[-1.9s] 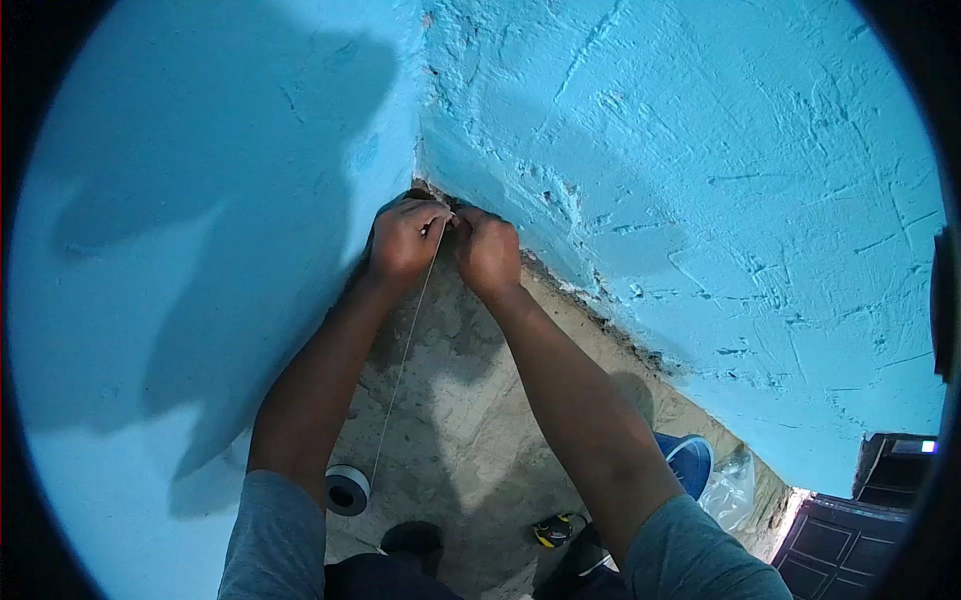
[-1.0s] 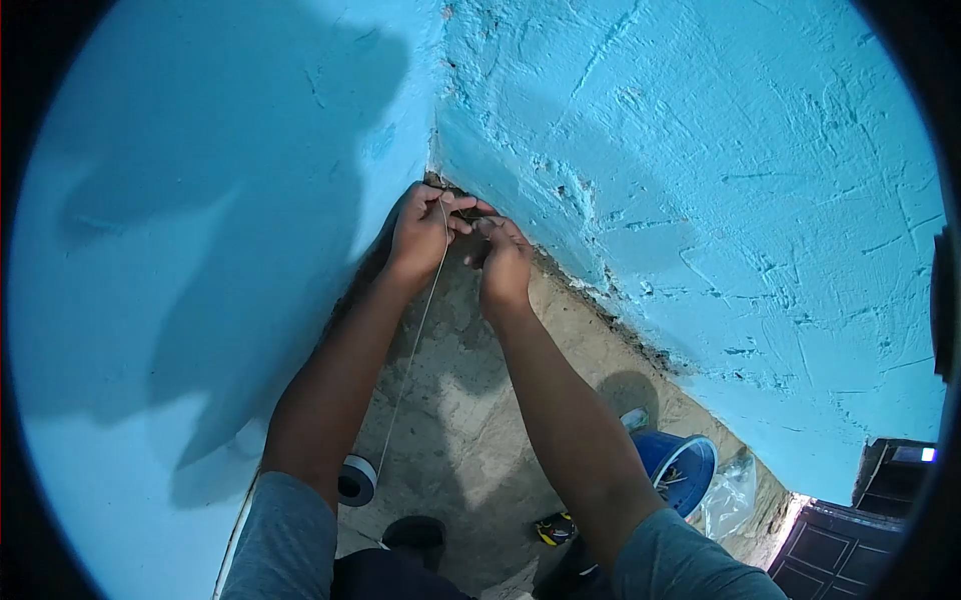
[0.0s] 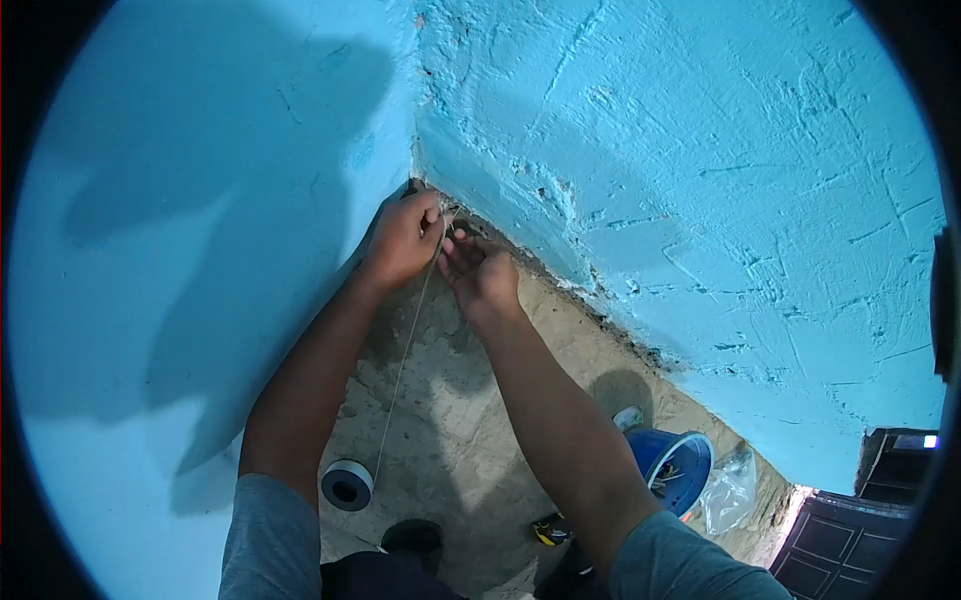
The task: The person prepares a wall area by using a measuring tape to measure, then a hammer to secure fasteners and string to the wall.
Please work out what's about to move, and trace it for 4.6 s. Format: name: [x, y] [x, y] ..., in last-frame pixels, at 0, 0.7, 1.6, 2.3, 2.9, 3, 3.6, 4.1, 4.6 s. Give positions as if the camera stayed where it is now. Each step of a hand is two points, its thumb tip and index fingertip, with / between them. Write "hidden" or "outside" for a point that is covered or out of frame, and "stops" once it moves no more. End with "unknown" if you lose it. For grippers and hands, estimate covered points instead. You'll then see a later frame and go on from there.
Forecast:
white string: [420, 300] [466, 321] [480, 338] [469, 333] [461, 333] stops
left hand: [445, 217]/[428, 217] [444, 246]/[458, 238] [455, 220]/[455, 211] [445, 212]/[447, 211] [444, 210]/[448, 206] [443, 210]/[449, 204] [439, 222]/[441, 191] [435, 219]/[442, 205] [437, 224]/[446, 213]
right hand: [477, 240]/[465, 235] [490, 243]/[479, 248] [488, 264]/[496, 256] [454, 226]/[456, 208] [458, 220]/[459, 208] [461, 221]/[461, 211] [461, 221]/[459, 220] [456, 229]/[453, 224] [454, 224]/[449, 222]

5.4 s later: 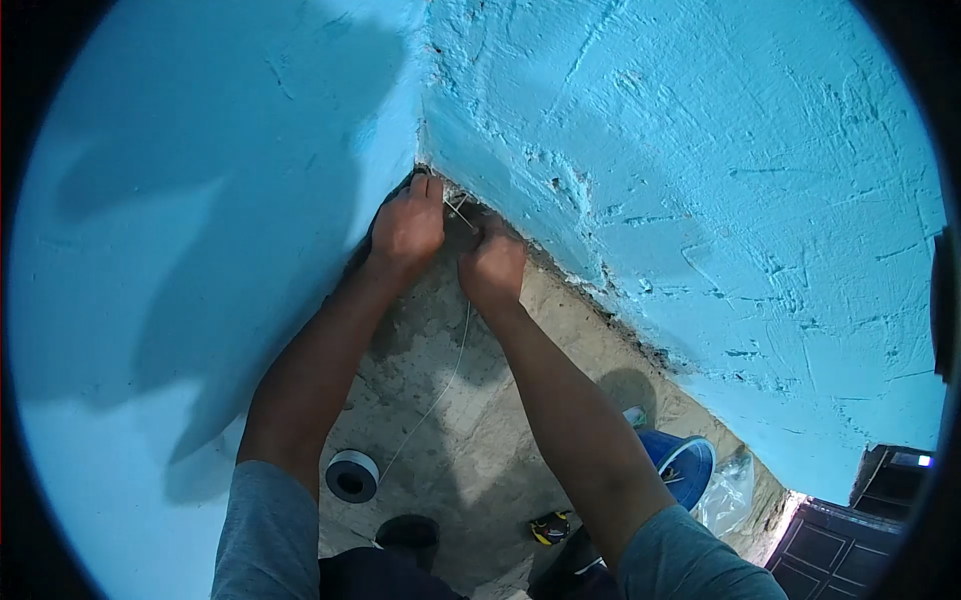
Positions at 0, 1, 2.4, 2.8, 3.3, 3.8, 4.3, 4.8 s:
white string: [464, 339] [395, 314] [421, 371] [420, 372] [424, 379] [430, 385] [431, 388] [421, 386]
left hand: [430, 210]/[430, 193] [399, 377]/[408, 364] [417, 530]/[419, 522] [418, 528]/[419, 522] [420, 529]/[422, 522] [413, 523]/[417, 517] [417, 523]/[419, 518] [377, 498]/[374, 487]
right hand: [479, 237]/[479, 223] [440, 523]/[429, 494] [667, 475]/[664, 469] [662, 493]/[660, 485] [649, 498]/[647, 492] [647, 494]/[643, 489] [664, 485]/[659, 480] [737, 496]/[733, 494]

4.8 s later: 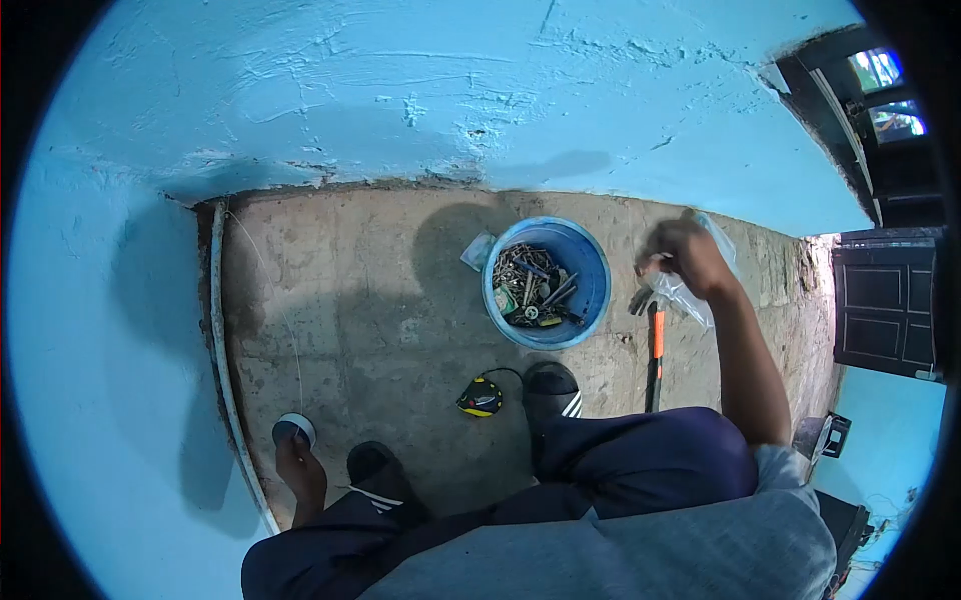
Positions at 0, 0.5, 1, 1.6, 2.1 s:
white string: [294, 337] [294, 337] [294, 337] [319, 413] [220, 433]
spool of white string: [293, 430] [293, 430] [300, 433] [291, 453] [276, 596]
yellow and black tape measure: [480, 396] [480, 396] [480, 396] [473, 396] [502, 478]
orange and black hammer: [656, 342] [655, 340] [643, 388] [492, 397] [550, 498]
left hand: [301, 439]/[295, 431] [317, 436]/[310, 427] [320, 438]/[299, 417] [303, 460]/[267, 441] [244, 595]/[260, 591]
right hand: [653, 258]/[647, 259] [655, 341]/[665, 332] [640, 391]/[644, 386] [492, 412]/[450, 395] [505, 504]/[489, 472]

